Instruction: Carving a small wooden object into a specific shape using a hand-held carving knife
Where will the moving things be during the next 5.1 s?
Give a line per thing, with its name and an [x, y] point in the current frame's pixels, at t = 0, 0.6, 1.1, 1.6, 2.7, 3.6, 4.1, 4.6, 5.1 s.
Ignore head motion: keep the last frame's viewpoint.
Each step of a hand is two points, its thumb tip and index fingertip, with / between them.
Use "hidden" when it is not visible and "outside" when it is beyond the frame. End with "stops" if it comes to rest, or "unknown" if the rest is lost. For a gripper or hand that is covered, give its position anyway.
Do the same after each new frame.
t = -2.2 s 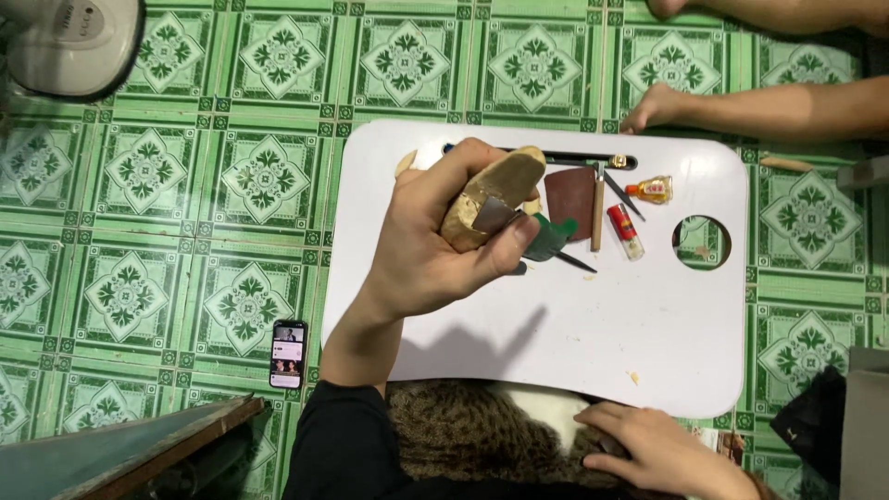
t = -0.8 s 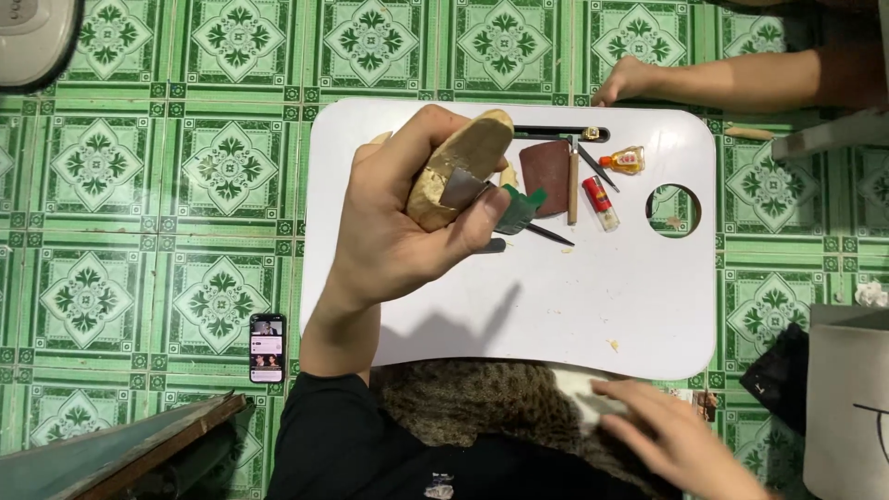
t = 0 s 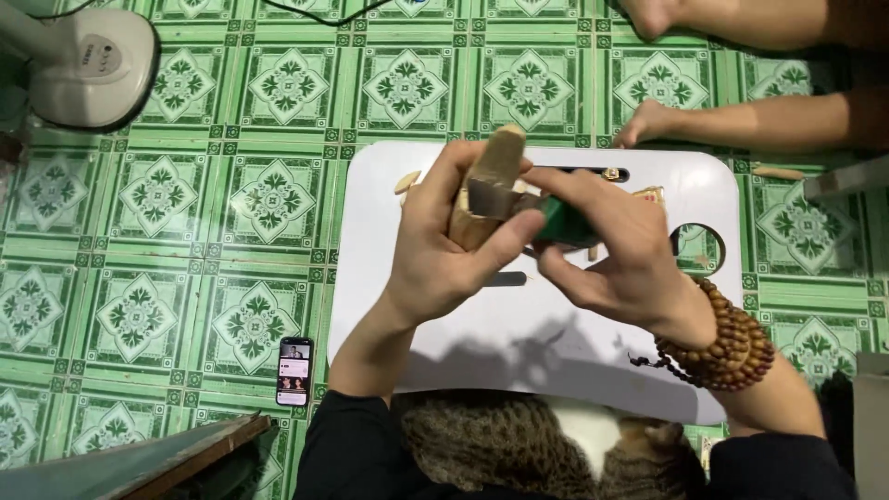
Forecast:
pale wooden carving piece: [486, 187] [508, 193] [508, 214] [482, 207] [556, 211] [556, 210] [533, 182] [557, 199] [534, 212]
green-handled utility knife: [553, 217] [564, 203] [586, 236] [578, 228] [594, 233] [614, 230] [635, 217] [596, 232] [626, 227]
left hand: [535, 222]/[514, 168] [547, 223]/[527, 167] [529, 317]/[485, 278] [551, 248]/[479, 192] [584, 238]/[562, 191] [594, 235]/[564, 187] [578, 223]/[550, 149] [573, 235]/[570, 166] [589, 238]/[552, 188]
right hand: [541, 232]/[529, 175] [544, 226]/[558, 144] [568, 252]/[566, 211] [564, 250]/[580, 197] [592, 246]/[604, 193] [610, 223]/[605, 189] [608, 214]/[638, 157] [584, 243]/[597, 190] [605, 238]/[634, 183]

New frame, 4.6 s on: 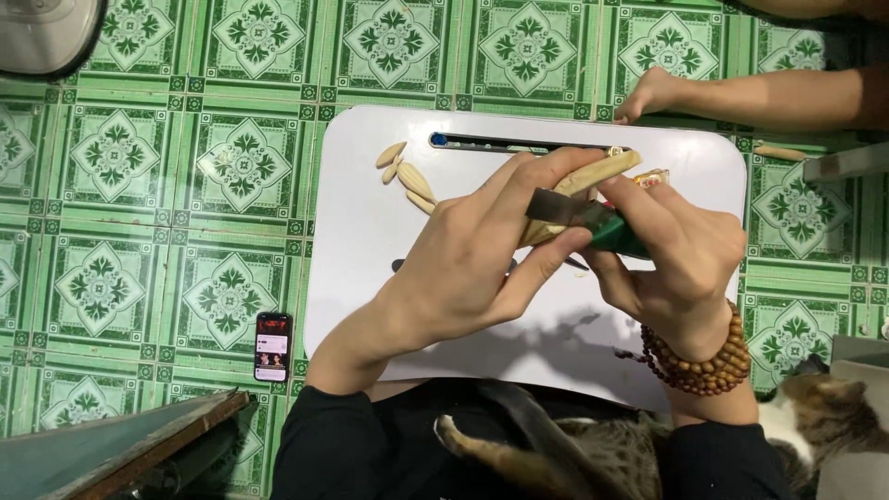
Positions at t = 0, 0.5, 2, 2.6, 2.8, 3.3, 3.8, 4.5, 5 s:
pale wooden carving piece: [567, 192] [539, 206] [560, 222] [574, 227] [573, 224] [560, 223] [564, 206] [568, 228] [567, 185]
green-handled utility knife: [606, 226] [640, 223] [606, 246] [611, 248] [607, 246] [597, 241] [601, 224] [609, 247] [595, 206]
left hand: [583, 235]/[586, 153] [603, 242]/[562, 178] [603, 251]/[579, 188] [611, 254]/[587, 195] [611, 256]/[586, 196] [599, 249]/[575, 196] [615, 236]/[592, 190] [625, 255]/[573, 220] [626, 215]/[561, 199]
right hand: [591, 239]/[610, 178] [616, 235]/[653, 172] [600, 260]/[590, 222] [604, 269]/[612, 223] [600, 269]/[609, 227] [586, 253]/[589, 229] [597, 238]/[587, 220] [589, 247]/[590, 258] [582, 223]/[586, 223]

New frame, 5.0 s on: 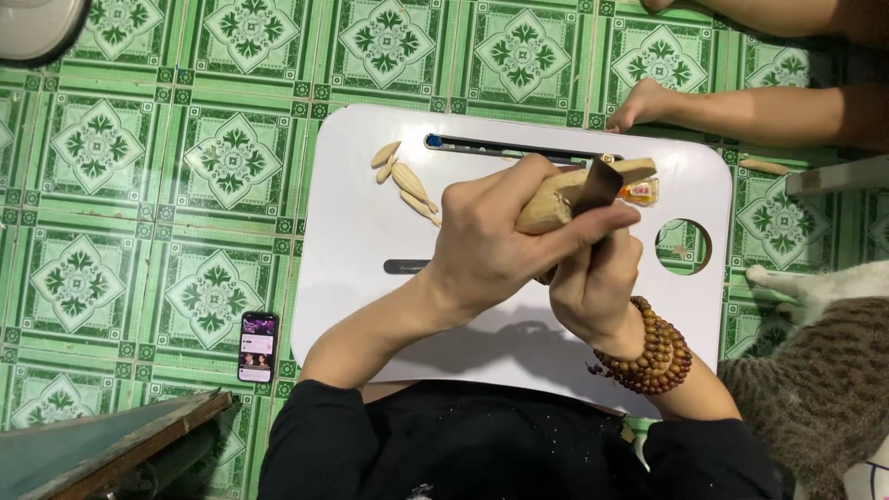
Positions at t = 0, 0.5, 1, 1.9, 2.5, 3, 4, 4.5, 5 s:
pale wooden carving piece: [567, 194] [558, 173] [564, 182] [567, 207] [558, 215] [550, 222] [561, 222] [568, 233] [561, 232]
green-handled utility knife: [590, 215] [586, 201] [590, 209] [594, 225] [587, 239] [599, 246] [588, 247] [595, 259] [587, 258]
left hand: [625, 226]/[560, 208] [613, 195]/[541, 200] [616, 200]/[542, 208] [620, 225]/[567, 185] [619, 232]/[563, 198] [608, 235]/[548, 218] [615, 255]/[558, 213] [617, 266]/[554, 225] [612, 254]/[532, 241]
right hand: [578, 232]/[581, 232] [571, 212]/[568, 202] [573, 217]/[569, 218] [573, 232]/[574, 226] [582, 241]/[586, 244] [582, 258]/[590, 260] [583, 253]/[587, 225] [572, 271]/[590, 240] [581, 262]/[583, 241]

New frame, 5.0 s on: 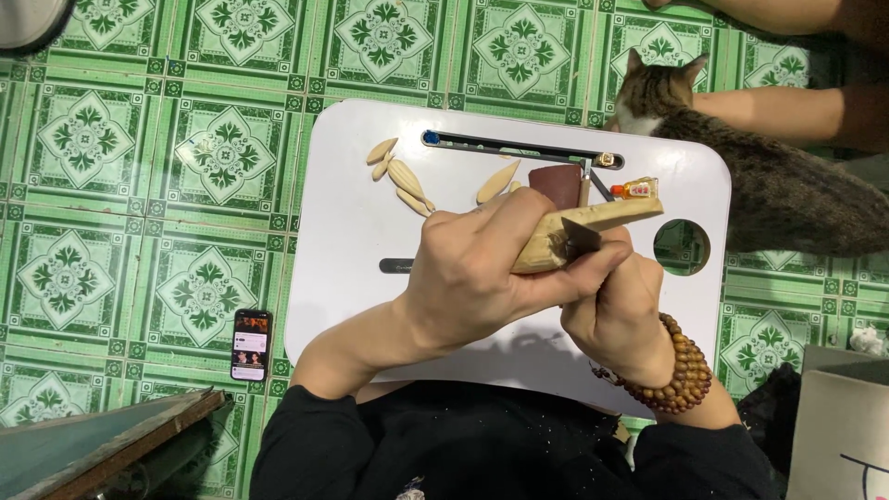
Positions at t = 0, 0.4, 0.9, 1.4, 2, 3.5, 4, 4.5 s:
green-handled utility knife: [586, 258] [596, 265] [594, 250] [606, 247] [599, 255] [596, 268] [609, 263] [604, 275]
left hand: [615, 257]/[533, 242] [608, 254]/[528, 246] [615, 247]/[561, 219] [626, 269]/[575, 221] [618, 260]/[553, 223] [619, 279]/[539, 258] [627, 281]/[549, 236] [623, 286]/[538, 247]
right hand: [581, 263]/[583, 241] [581, 271]/[590, 271] [579, 255]/[583, 244] [585, 260]/[595, 250] [580, 261]/[587, 250] [586, 281]/[585, 292] [610, 283]/[596, 258] [605, 285]/[589, 267]

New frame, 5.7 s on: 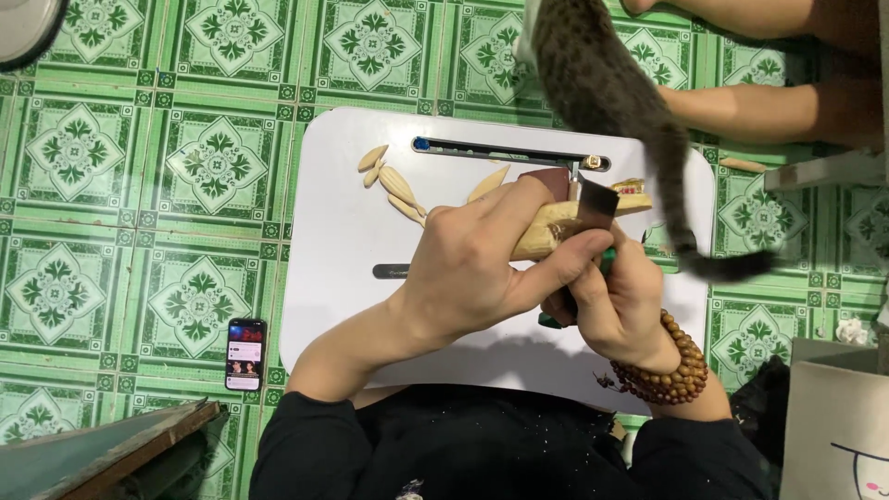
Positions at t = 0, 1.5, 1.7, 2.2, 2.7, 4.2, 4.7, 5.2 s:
pale wooden carving piece: [553, 226] [544, 215] [551, 219] [554, 205] [547, 178] [556, 198] [566, 208] [565, 198]
green-handled utility knife: [586, 253] [577, 247] [584, 243] [588, 244] [612, 227] [611, 231] [605, 241] [604, 238]
left hand: [598, 247]/[554, 209] [490, 197]/[522, 199] [504, 204]/[528, 204] [523, 198]/[534, 192] [564, 209]/[558, 152] [581, 243]/[562, 171] [582, 244]/[575, 177] [586, 241]/[570, 176]
right hand: [581, 262]/[565, 237] [578, 251]/[543, 266] [582, 244]/[547, 270] [595, 232]/[552, 258] [603, 249]/[604, 174] [594, 256]/[620, 185] [597, 268]/[617, 200] [590, 260]/[605, 190]

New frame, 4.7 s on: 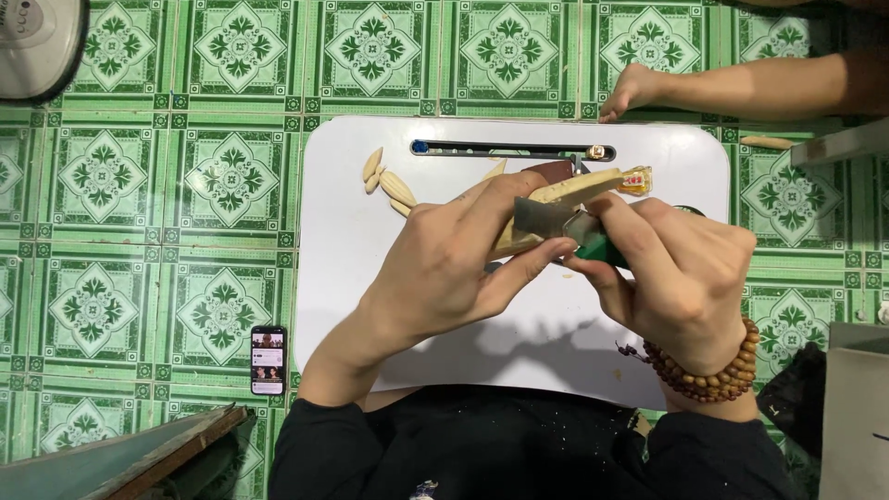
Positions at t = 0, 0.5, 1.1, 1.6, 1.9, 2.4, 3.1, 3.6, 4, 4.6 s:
pale wooden carving piece: [545, 208] [543, 199] [544, 212] [545, 232] [539, 236] [540, 234] [612, 213] [574, 225] [567, 233] [552, 229]
green-handled utility knife: [590, 239] [590, 235] [605, 246] [617, 250] [616, 254] [593, 255] [683, 269] [693, 262] [673, 262] [605, 260]
left hand: [564, 244]/[551, 177] [567, 241]/[547, 176] [570, 262]/[549, 174] [559, 272]/[551, 194] [561, 285]/[557, 202] [564, 275]/[560, 193] [589, 228]/[598, 174] [578, 263]/[584, 188] [559, 274]/[578, 196] [564, 278]/[562, 191]
right hand: [581, 267]/[602, 196] [575, 259]/[590, 186] [598, 274]/[594, 205] [613, 254]/[604, 223] [613, 255]/[591, 225] [595, 252]/[572, 225] [613, 240]/[621, 231] [634, 235]/[618, 237] [650, 256]/[680, 235] [604, 267]/[601, 238]

